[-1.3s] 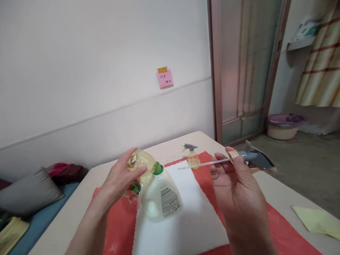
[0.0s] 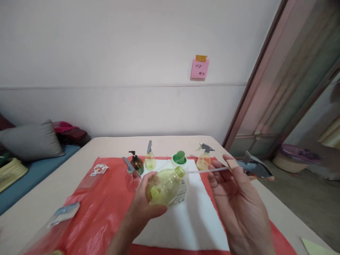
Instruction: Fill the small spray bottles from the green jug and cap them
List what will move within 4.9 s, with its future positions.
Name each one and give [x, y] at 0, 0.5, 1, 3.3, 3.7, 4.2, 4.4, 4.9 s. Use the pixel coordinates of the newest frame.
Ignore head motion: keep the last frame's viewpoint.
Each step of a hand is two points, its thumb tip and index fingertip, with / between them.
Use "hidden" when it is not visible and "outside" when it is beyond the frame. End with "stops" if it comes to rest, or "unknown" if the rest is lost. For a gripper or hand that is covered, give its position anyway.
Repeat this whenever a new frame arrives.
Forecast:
smooth yellow spray bottle: [166, 186] [171, 190] [171, 190] [119, 189] stops
grey and pink spray head with tube: [250, 167] [204, 168] [202, 168] [116, 172] stops
ribbed yellow spray bottle: [203, 161] [203, 161] [203, 161] [203, 161] [203, 161] [203, 161] [205, 163] [212, 170]
grey and green spray head with tube: [206, 148] [206, 148] [206, 148] [206, 148] [206, 148] [206, 148] [212, 147] [238, 143]
left hand: [164, 207]/[156, 174] [174, 211]/[162, 176] [174, 204]/[162, 176] [110, 177]/[103, 175] [147, 186]/[131, 177] [151, 186]/[150, 184] [147, 184]/[144, 181] [162, 195]/[160, 187]
right hand: [233, 161]/[227, 157] [196, 172]/[187, 166] [193, 171]/[185, 167] [273, 168]/[271, 166] outside/[338, 180] [211, 157]/[214, 157] unknown

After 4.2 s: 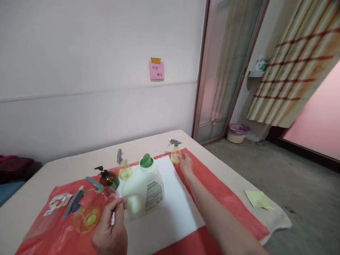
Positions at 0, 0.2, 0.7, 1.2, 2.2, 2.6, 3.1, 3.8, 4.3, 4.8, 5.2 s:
ribbed yellow spray bottle: [176, 155] [176, 157] [177, 164] [150, 212] [160, 211] [131, 193] [119, 185] [118, 177] [120, 170] [122, 165] [124, 160]
grey and green spray head with tube: [175, 143] [178, 142] [189, 135] [162, 154] [198, 144] [217, 146] [214, 152] [217, 151] [224, 150] [227, 150] [229, 150]
left hand: [120, 202]/[120, 200] [115, 201]/[114, 198] [130, 208]/[128, 200] [152, 223]/[136, 200] [148, 208]/[160, 205] [120, 202]/[127, 191] [112, 189]/[104, 186] [108, 178]/[99, 175] [113, 166]/[104, 164] [116, 159]/[104, 157] [121, 153]/[109, 149]

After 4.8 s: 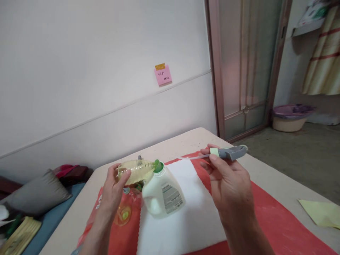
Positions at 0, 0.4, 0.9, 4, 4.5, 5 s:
ribbed yellow spray bottle: [136, 171] [137, 167] [141, 159] [133, 227] stops
grey and green spray head with tube: [229, 153] [230, 153] [230, 152] [204, 190] [206, 189] [194, 190]
left hand: [129, 167]/[123, 165] [132, 162]/[126, 158] [141, 153]/[134, 148] [136, 231]/[126, 212] outside outside
right hand: [211, 150]/[211, 147] [213, 151]/[212, 147] [212, 151]/[211, 148] [192, 193]/[196, 187] [197, 193]/[201, 188] [192, 196]/[194, 188]

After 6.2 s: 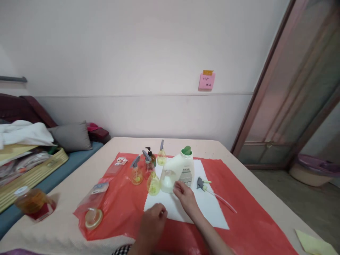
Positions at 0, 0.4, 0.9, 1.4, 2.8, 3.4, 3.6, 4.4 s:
pale green detergent jug: [178, 172] [178, 172] [180, 177] [180, 164] [172, 166] stops
left hand: [161, 209]/[163, 214] [149, 172]/[145, 170] [160, 184]/[152, 173] [155, 190]/[150, 177] [185, 185]/[186, 201] [190, 192]/[186, 204] [179, 181]/[181, 192] [165, 175]/[171, 194]
right hand: [171, 185]/[172, 181] [160, 178]/[161, 170] [169, 179]/[173, 179] [180, 170]/[182, 172] [189, 179]/[187, 188] [185, 187]/[175, 191] [190, 184]/[185, 183] [199, 175]/[193, 194]

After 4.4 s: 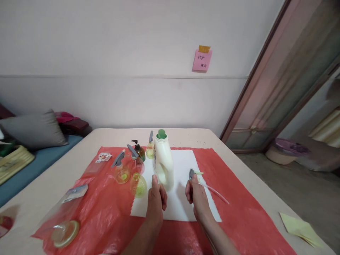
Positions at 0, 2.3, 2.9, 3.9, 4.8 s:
ribbed yellow spray bottle: [139, 185] [154, 166] [159, 180] [155, 178] [155, 178]
pale green detergent jug: [163, 161] [206, 162] [214, 167] [209, 170] [208, 170]
left hand: [154, 175]/[161, 197] [158, 176]/[150, 160] [162, 190]/[158, 174] [182, 182]/[176, 175] [171, 169]/[175, 170]
right hand: [194, 173]/[187, 195] [192, 156]/[206, 138] [197, 172]/[204, 145] [188, 178]/[191, 154] [186, 176]/[188, 153]

